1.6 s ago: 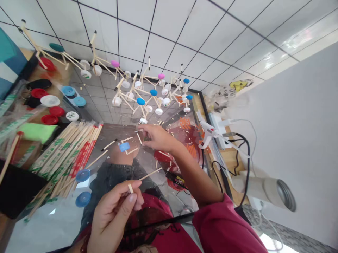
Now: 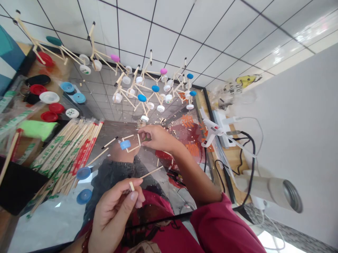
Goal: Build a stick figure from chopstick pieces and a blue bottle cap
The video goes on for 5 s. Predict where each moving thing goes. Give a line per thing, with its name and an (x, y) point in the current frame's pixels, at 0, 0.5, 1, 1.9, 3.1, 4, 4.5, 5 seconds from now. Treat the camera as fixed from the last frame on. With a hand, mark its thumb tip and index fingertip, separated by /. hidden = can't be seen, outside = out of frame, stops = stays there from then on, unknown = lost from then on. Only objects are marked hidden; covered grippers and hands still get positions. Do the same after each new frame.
left hand: (134, 191)/(140, 182) (135, 188)/(140, 182) (135, 190)/(141, 182) (135, 190)/(142, 181) (139, 186)/(145, 180) (151, 189)/(147, 192) unknown
right hand: (143, 144)/(136, 137) (143, 143)/(134, 138) (145, 142)/(138, 141) (143, 141)/(134, 139) (149, 145)/(142, 139) (180, 152)/(177, 152) (136, 213)/(142, 213) (131, 211)/(130, 215)

